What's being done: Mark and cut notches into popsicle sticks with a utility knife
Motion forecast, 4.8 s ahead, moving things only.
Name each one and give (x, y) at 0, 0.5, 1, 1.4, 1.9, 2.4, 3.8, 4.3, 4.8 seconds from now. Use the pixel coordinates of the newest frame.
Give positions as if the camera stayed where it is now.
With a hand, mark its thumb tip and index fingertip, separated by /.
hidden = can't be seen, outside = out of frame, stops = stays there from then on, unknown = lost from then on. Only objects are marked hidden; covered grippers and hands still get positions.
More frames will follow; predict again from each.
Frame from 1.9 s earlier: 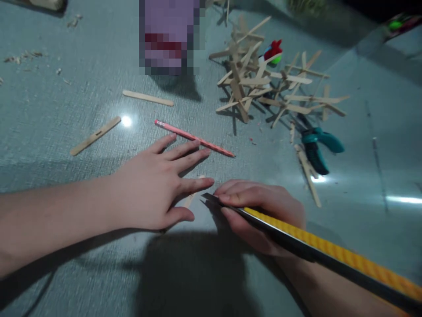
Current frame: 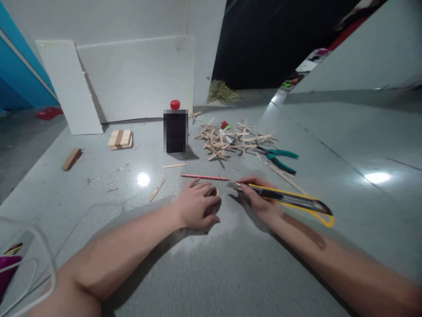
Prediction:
yellow and black utility knife: (284, 198) (286, 213) (286, 215) (283, 217) (291, 218) (291, 202) (286, 206) stops
wooden popsicle stick: (217, 193) (216, 205) (219, 206) (218, 212) (219, 212) (219, 208) stops
left hand: (221, 223)/(219, 203) (222, 220)/(223, 194) (225, 229)/(223, 196) (224, 229)/(225, 199) (227, 228)/(225, 198) (226, 217)/(219, 214) (220, 211)/(219, 214) (212, 195)/(214, 201) (220, 209)/(220, 213)
right hand: (238, 183)/(236, 185) (235, 199)/(231, 200) (234, 203)/(230, 206) (232, 207)/(229, 209) (235, 207)/(231, 208) (249, 193)/(234, 195) (252, 197)/(227, 199) stops

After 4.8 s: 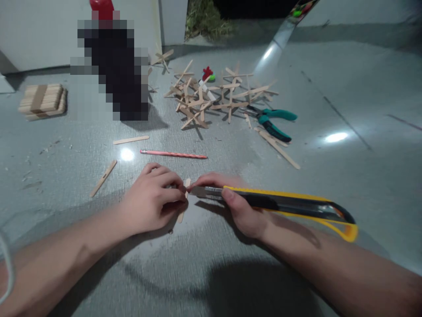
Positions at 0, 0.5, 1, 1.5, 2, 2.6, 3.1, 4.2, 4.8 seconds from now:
yellow and black utility knife: (275, 203) (274, 205) (273, 205) (273, 204) (274, 205) (276, 204) (275, 205) (278, 204) (289, 202)
left hand: (184, 201)/(185, 205) (186, 194)/(185, 199) (171, 177)/(173, 182) (182, 192)/(182, 192) (181, 193)/(183, 197) (181, 188)/(182, 194) (181, 199)/(184, 197) (181, 188)/(179, 193) (191, 202)/(189, 183)
right hand: (220, 190)/(191, 191) (219, 191)/(193, 190) (221, 192)/(191, 190) (220, 192)/(191, 192) (220, 192)/(191, 191) (221, 192)/(192, 193) (221, 192)/(192, 192) (219, 190)/(195, 193) (232, 185)/(206, 186)

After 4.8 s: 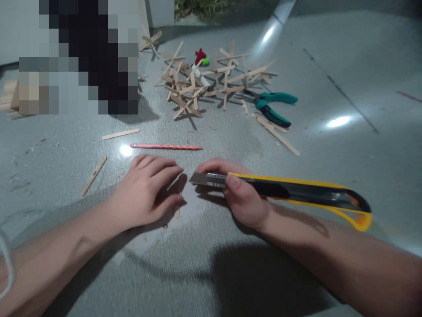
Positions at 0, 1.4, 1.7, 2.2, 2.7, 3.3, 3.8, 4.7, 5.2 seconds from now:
yellow and black utility knife: (282, 191) (278, 205) (282, 214) (279, 211) (286, 203) (291, 190) (291, 195) (258, 222) (247, 225)
wooden popsicle stick: (179, 199) (176, 195) (187, 204) (189, 204) (186, 210) (183, 195) (181, 184) (178, 182) (178, 182)
left hand: (184, 196)/(181, 176) (174, 189)/(181, 175) (180, 195)/(178, 200) (177, 190)/(181, 199) (181, 201)/(183, 204) (179, 191)/(186, 182) (168, 197)/(171, 200) (168, 202)/(173, 196) (171, 203)/(175, 200)
right hand: (222, 177)/(197, 179) (201, 194)/(194, 194) (203, 204)/(194, 205) (202, 204)/(194, 207) (206, 199)/(200, 200) (223, 182)/(209, 179) (211, 179)/(202, 178) (194, 195)/(188, 195) (190, 192)/(180, 195)

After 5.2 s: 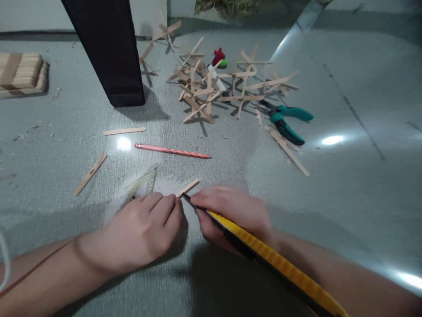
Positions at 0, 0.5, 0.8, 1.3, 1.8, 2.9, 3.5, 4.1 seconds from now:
yellow and black utility knife: (262, 255) (255, 258) (240, 260) (242, 257) (239, 256) (240, 247) (232, 249) (219, 247)
left hand: (174, 216)/(178, 210) (171, 215)/(174, 217) (170, 214)/(175, 219) (166, 206)/(168, 218) (171, 203)/(167, 216) (167, 194)/(169, 198) (164, 194)/(168, 195) (170, 194)/(167, 203)
right hand: (197, 206)/(186, 209) (193, 208)/(184, 214) (191, 208)/(186, 221) (188, 206)/(184, 215) (187, 204)/(185, 216) (197, 210)/(185, 209) (194, 210)/(184, 210) (200, 214)/(193, 221)

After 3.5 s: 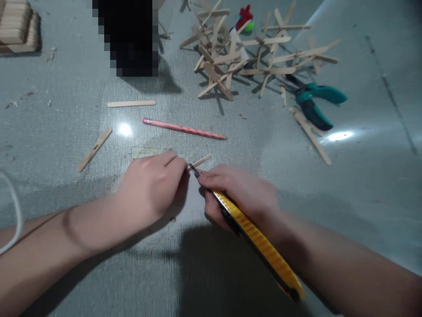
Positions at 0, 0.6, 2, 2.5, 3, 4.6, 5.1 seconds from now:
yellow and black utility knife: (249, 232) (233, 229) (208, 208) (207, 207) (205, 206) (214, 205) (218, 210)
wooden popsicle stick: (194, 165) (193, 167) (196, 187) (197, 188) (196, 185) (189, 171) (191, 172)
left hand: (172, 175)/(176, 177) (179, 174)/(174, 184) (181, 210)/(190, 200) (177, 208)/(187, 209) (179, 202)/(186, 215) (171, 186)/(175, 199) (173, 187)/(177, 201)
right hand: (205, 191)/(195, 191) (212, 196)/(202, 203) (231, 224)/(210, 214) (231, 229)/(209, 220) (226, 225)/(209, 220) (224, 210)/(204, 200) (222, 212)/(203, 197)

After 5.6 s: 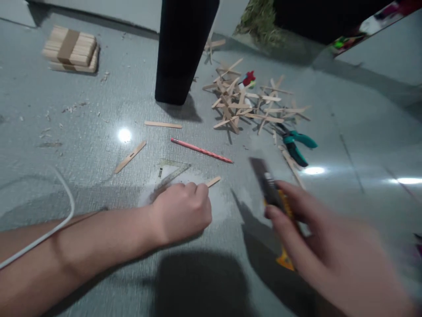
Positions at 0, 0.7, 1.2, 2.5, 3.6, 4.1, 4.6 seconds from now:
yellow and black utility knife: (235, 217) (238, 219) (237, 213) (220, 197) (218, 194) (217, 195) (220, 201)
left hand: (196, 199)/(192, 205) (197, 196)/(201, 200) (204, 193)/(209, 185) (208, 195)/(212, 191) (198, 193)/(196, 201) (202, 196)/(196, 205) (201, 192)/(199, 200)

